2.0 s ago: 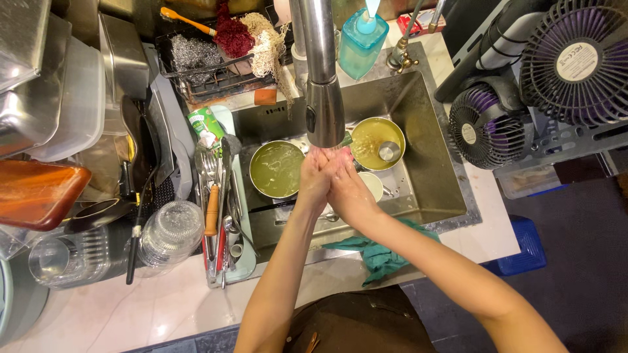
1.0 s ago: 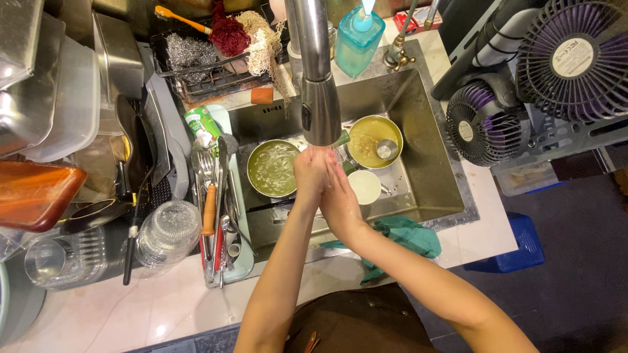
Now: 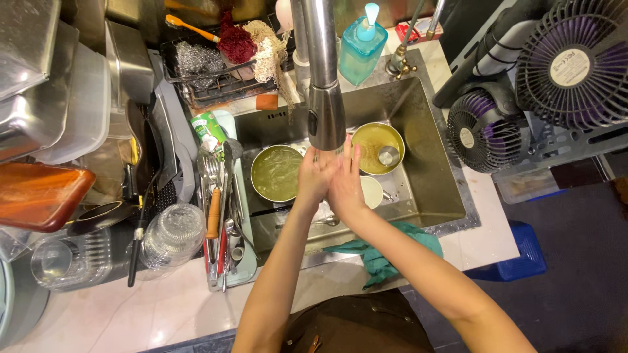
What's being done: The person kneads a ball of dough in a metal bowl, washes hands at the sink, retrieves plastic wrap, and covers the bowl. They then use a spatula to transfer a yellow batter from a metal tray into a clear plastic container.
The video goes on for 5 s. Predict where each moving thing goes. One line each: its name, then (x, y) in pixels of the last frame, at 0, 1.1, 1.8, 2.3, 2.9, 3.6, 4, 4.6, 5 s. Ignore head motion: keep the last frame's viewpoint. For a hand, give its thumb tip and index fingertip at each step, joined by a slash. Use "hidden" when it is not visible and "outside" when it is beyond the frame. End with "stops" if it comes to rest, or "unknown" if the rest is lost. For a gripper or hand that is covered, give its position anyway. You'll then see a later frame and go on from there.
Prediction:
left hand: (336, 158)/(327, 142) (308, 140)/(318, 139) (322, 136)/(326, 149) (323, 129)/(331, 144) (320, 138)/(333, 137) (303, 39)/(327, 46) (330, 37)/(326, 38) (315, 194)/(306, 179) (244, 330)/(228, 333)
right hand: (328, 177)/(321, 143) (338, 159)/(325, 154) (344, 157)/(334, 144) (331, 165)/(343, 139) (356, 155)/(339, 154) (403, 104)/(390, 104) (478, 49)/(458, 28) (350, 153)/(344, 144) (245, 277)/(240, 272)

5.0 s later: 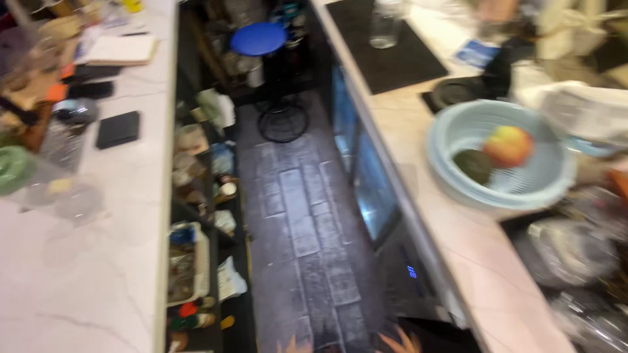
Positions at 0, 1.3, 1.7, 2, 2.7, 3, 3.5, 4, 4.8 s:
plastic wrap box: hidden hidden hidden hidden (293, 12) (289, 1) outside (176, 113) outside
left hand: (323, 340)/(318, 321) (260, 34)/(266, 27) (284, 47)/(275, 39) (287, 54)/(275, 48) (286, 51)/(278, 49) (280, 45)/(270, 42) (263, 89)/(246, 94) (260, 166)/(250, 183) outside
right hand: (372, 338)/(374, 328) (304, 52)/(307, 47) (302, 38)/(306, 42) (299, 35)/(302, 41) (309, 47)/(308, 51) (311, 46)/(310, 51) (274, 49)/(270, 57) (212, 109)/(209, 123) (66, 235)/(52, 228)

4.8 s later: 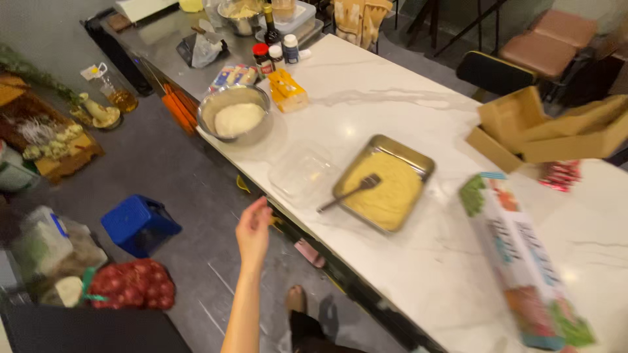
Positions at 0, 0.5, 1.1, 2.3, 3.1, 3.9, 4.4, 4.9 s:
plastic wrap box: (522, 260) (396, 106) (396, 106) (563, 197) (565, 188) (554, 185) (547, 192) (549, 201)
metal bowl with dough: (234, 113) (234, 113) (243, 92) (458, 259) (488, 255) (514, 254) stops
left hand: (266, 211)/(263, 200) (200, 116)/(207, 119) (200, 101)/(203, 102) (484, 146)/(481, 143) (455, 186)/(450, 182) (479, 147)/(486, 152) (489, 163)/(472, 155) (487, 173)/(468, 167)
right hand: (518, 298)/(539, 292) (280, 110)/(283, 112) (291, 96)/(289, 103) (593, 319)/(571, 307) (615, 313)/(581, 292) outside (593, 245)/(624, 257) (612, 257)/outside

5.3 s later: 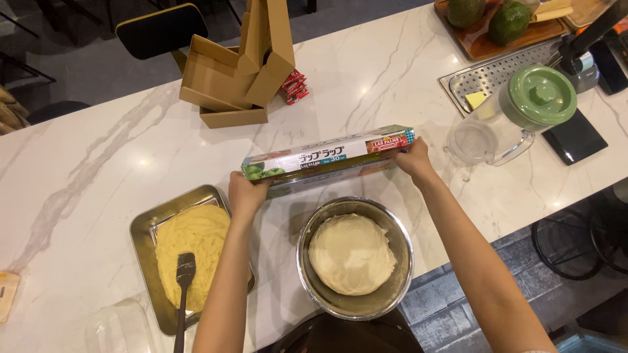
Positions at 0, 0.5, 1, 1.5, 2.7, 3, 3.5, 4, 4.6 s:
plastic wrap box: (329, 159) (329, 154) (329, 154) (329, 154) (310, 161) (313, 164) (322, 164) stops
sheet of clear plastic wrap: hidden (342, 122) (367, 261) (347, 249) (346, 243) (348, 245) (342, 247) (351, 254) (344, 247)
left hand: (269, 176)/(258, 178) (233, 135)/(236, 142) (299, 347)/(294, 348) (301, 335)/(299, 337) (411, 157)/(413, 151) (402, 165)/(401, 164) (275, 193)/(274, 190) (268, 226)/(275, 222) (266, 237)/(268, 225)
right hand: (388, 151)/(390, 144) (457, 86)/(457, 88) (482, 290)/(482, 289) (433, 288)/(433, 292) (409, 159)/(408, 157) (394, 174)/(389, 174) (397, 177)/(390, 177) (415, 192)/(396, 198) (420, 218)/(401, 206)

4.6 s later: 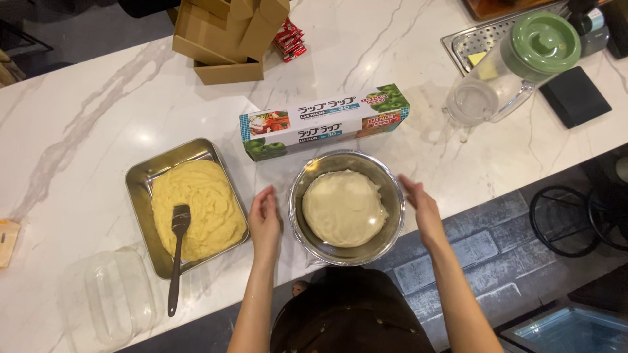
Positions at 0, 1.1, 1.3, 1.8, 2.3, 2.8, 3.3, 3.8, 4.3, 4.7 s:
metal bowl with dough: (346, 208) (362, 218) (364, 216) (370, 203) (368, 195) (368, 200) (374, 204) stops
black spatula: (178, 255) (178, 255) (178, 255) (178, 255) (178, 255) (178, 255) (181, 249) (190, 252) (190, 250) (178, 208)
sheet of clear plastic wrap: (346, 208) (362, 218) (364, 217) (370, 203) (368, 195) (368, 200) (374, 204) stops
left hand: (271, 195)/(273, 185) (296, 199)/(305, 179) (300, 204)/(306, 184) (282, 189)/(293, 169) (309, 216)/(325, 203) (207, 280)/(196, 267) (172, 307)/(152, 278) (171, 318)/(158, 290) (174, 313)/(162, 285) (160, 257)/(154, 227)
right hand: (423, 179)/(405, 169) (435, 200)/(425, 185) (428, 188)/(414, 174) (463, 163)/(450, 153) (414, 148)/(398, 153) (400, 191)/(396, 172) (240, 241)/(239, 219) (239, 235)/(236, 215) (242, 232)/(239, 212) (250, 221)/(241, 203)

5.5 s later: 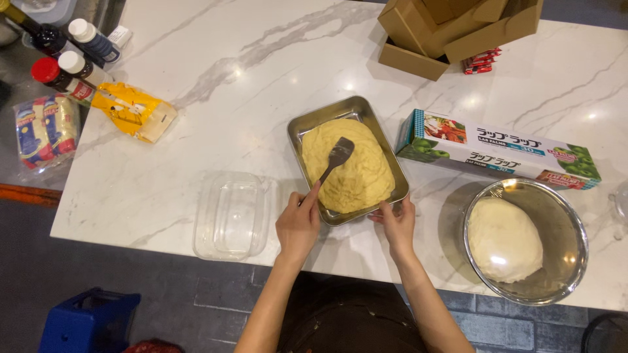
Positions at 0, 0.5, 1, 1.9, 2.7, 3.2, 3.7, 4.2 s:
metal tray of yellow batter: (347, 160) (353, 196) stops
black spatula: (331, 165) (355, 203) (336, 177) (345, 215) (346, 223) (350, 219) (346, 218) (356, 227)
left hand: (314, 204)/(319, 185) (317, 224)/(340, 206) (316, 208)/(325, 188) (324, 251)/(331, 230) (323, 260)/(328, 239) (321, 260)/(330, 236) (321, 261)/(329, 238) (325, 269)/(336, 244)
right hand: (381, 201)/(386, 190) (398, 229)/(405, 212) (398, 230)/(406, 213) (398, 231)/(406, 213) (399, 229)/(404, 213) (400, 228)/(404, 214) (400, 229)/(406, 213) (384, 245)/(403, 232)

